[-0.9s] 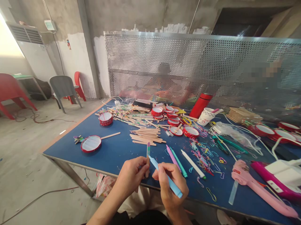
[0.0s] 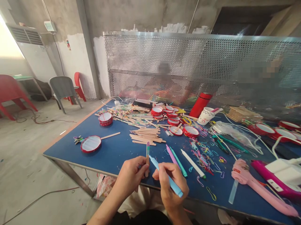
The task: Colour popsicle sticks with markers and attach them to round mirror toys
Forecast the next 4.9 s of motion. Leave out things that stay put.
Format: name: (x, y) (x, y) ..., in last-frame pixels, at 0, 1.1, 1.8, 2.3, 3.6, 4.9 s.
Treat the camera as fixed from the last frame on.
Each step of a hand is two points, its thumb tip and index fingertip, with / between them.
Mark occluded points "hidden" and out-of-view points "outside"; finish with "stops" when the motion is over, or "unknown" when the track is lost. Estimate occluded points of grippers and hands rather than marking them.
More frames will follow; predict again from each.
popsicle stick with coloured stripes: (148, 158) (149, 157) (149, 155) (148, 156) (148, 157) (143, 152)
light blue marker: (166, 176) (185, 160) stops
left hand: (147, 165)/(148, 172) (150, 165)/(149, 167) (151, 162)/(148, 169) (149, 161)/(148, 169) (150, 163)/(147, 172) (147, 157)/(144, 164)
right hand: (162, 165)/(159, 169) (199, 154)/(191, 148) (199, 154)/(196, 156) (190, 155)/(190, 159) (192, 156)/(191, 160) (185, 156)/(186, 162)

